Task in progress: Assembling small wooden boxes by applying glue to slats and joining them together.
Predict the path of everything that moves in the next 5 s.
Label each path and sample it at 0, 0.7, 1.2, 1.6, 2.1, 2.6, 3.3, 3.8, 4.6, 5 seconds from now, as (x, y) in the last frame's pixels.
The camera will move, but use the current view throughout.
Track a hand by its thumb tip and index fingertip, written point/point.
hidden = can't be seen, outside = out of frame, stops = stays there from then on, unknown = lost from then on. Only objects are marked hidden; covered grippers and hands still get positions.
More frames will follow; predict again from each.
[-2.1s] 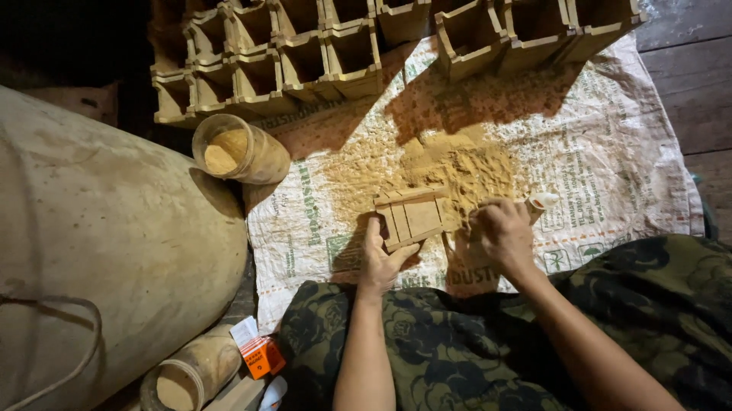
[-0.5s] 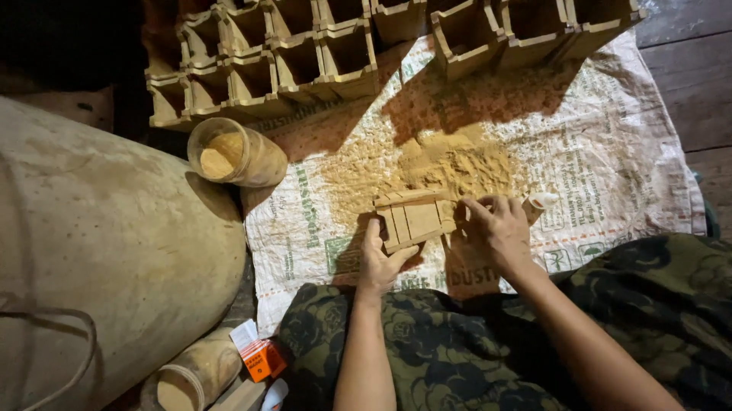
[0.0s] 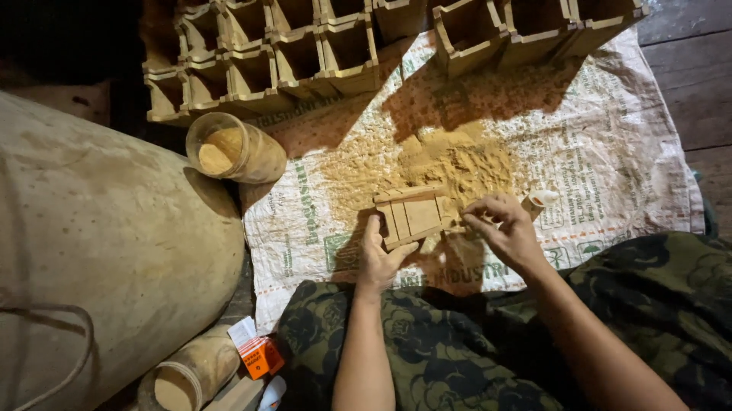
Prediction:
small slatted wooden box: (413, 217) (423, 222) (424, 222) (425, 222) (412, 218) (415, 217) (425, 223) (408, 213) (418, 217) (428, 222)
left hand: (407, 249)/(379, 218) (434, 249)/(392, 213) (422, 252)/(384, 216) (434, 252)/(392, 213) (410, 251)/(385, 219) (410, 249)/(385, 218) (415, 254)/(391, 217) (416, 241)/(386, 206) (417, 250)/(392, 213) (424, 253)/(392, 218)
right hand: (463, 222)/(465, 216) (446, 236)/(468, 206) (445, 230)/(463, 205) (445, 229)/(462, 206) (479, 218)/(478, 209) (440, 230)/(446, 227) (443, 240)/(459, 211) (481, 208)/(484, 198) (435, 234)/(437, 232) (434, 237)/(465, 190)

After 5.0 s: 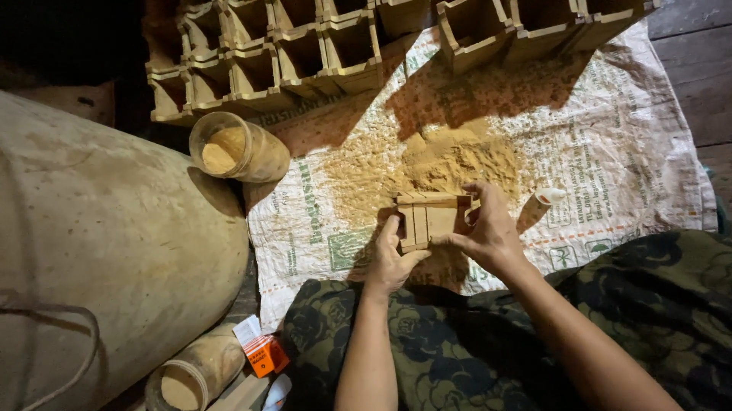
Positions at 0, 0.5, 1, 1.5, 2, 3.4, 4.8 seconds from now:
small slatted wooden box: (433, 220) (431, 219) (411, 208) (421, 211) (433, 218) (424, 212) (431, 216)
left hand: (429, 252)/(396, 216) (423, 252)/(391, 216) (410, 238)/(385, 210) (415, 243)/(395, 214) (417, 254)/(397, 215) (415, 245)/(391, 212) (423, 255)/(397, 215)
right hand: (439, 236)/(470, 188) (447, 217)/(469, 186) (485, 209)/(490, 202) (475, 216)/(474, 213) (443, 235)/(451, 216) (482, 212)/(485, 211) (425, 242)/(439, 216)

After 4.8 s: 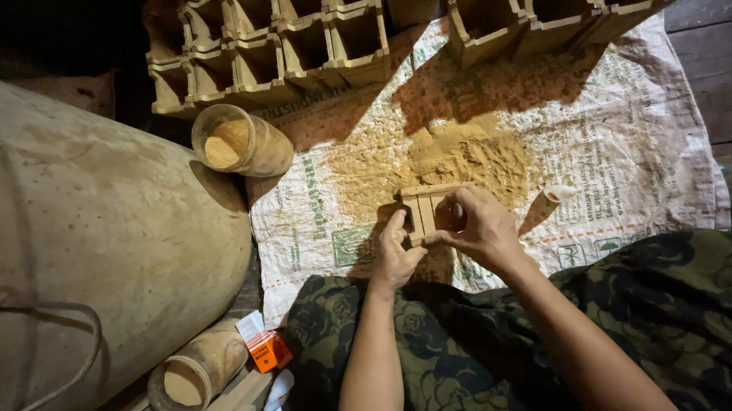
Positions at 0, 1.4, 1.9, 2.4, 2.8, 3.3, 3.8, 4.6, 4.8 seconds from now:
left hand: (429, 252)/(403, 211) (427, 246)/(407, 209) (418, 242)/(397, 212) (425, 244)/(393, 213) (427, 246)/(393, 213) (424, 247)/(391, 213) (423, 243)/(390, 213) (429, 246)/(394, 211) (430, 243)/(393, 211)
right hand: (432, 239)/(447, 212) (476, 195)/(485, 187) (499, 213)/(499, 208) (480, 216)/(487, 195) (480, 219)/(494, 182) (496, 198)/(509, 208) (528, 184)/(522, 208) (476, 216)/(482, 201) (477, 223)/(486, 194)

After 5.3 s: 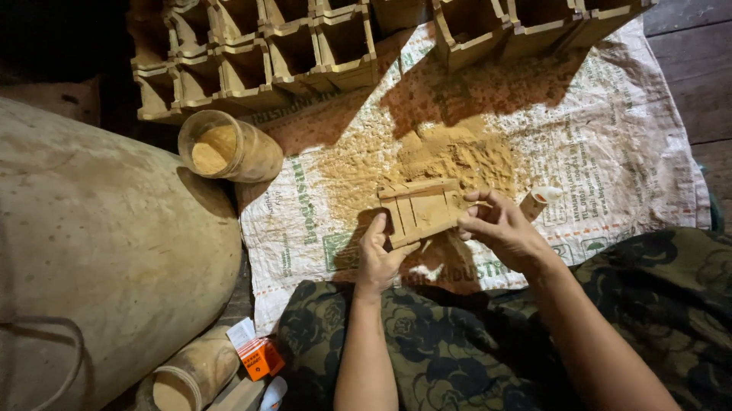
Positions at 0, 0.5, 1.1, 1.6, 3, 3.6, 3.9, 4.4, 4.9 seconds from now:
right hand: (463, 224)/(471, 197) (458, 233)/(476, 194) (430, 222)/(454, 175) (407, 221)/(419, 190) (451, 224)/(464, 202) (448, 234)/(465, 200) (450, 236)/(466, 200) (468, 215)/(471, 194) (484, 219)/(488, 215)

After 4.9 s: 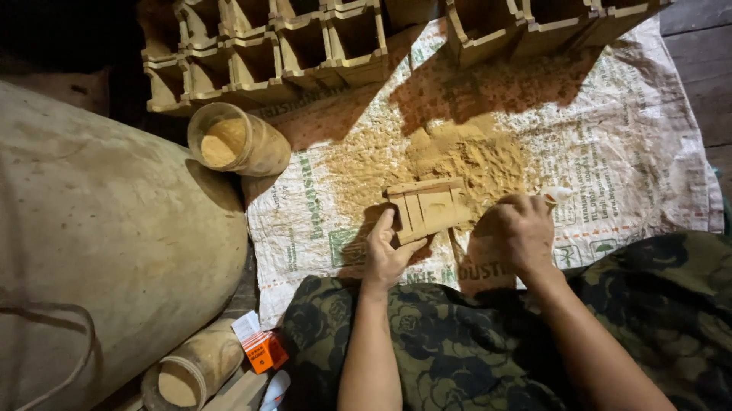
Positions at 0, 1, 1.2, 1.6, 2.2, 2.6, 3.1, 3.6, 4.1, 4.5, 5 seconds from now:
right hand: (491, 218)/(496, 214) (439, 234)/(459, 194) (443, 215)/(462, 190) (440, 208)/(453, 190) (490, 223)/(493, 221) (472, 226)/(483, 220) (475, 224)/(485, 207) (497, 221)/(495, 212) (489, 211)/(491, 212) (432, 238)/(433, 237) (422, 236)/(436, 215)

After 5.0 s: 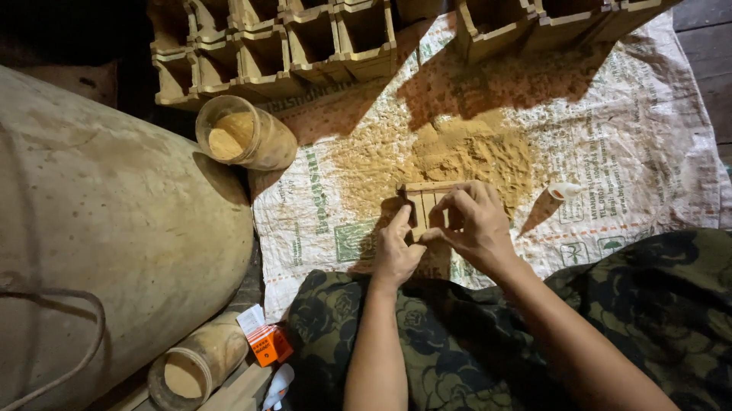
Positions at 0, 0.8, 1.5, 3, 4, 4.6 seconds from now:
small white glue bottle: (562, 191) (562, 191) (562, 191) (459, 267) (474, 266) (456, 271)
left hand: (424, 245)/(406, 207) (423, 245)/(407, 210) (438, 240)/(404, 209) (438, 242)/(417, 216) (442, 249)/(409, 219) (433, 254)/(408, 216)
right hand: (429, 231)/(443, 210) (439, 209)/(450, 198) (569, 206)/(612, 200) (456, 269)/(459, 254) (476, 269)/(477, 257) (463, 274)/(462, 264)

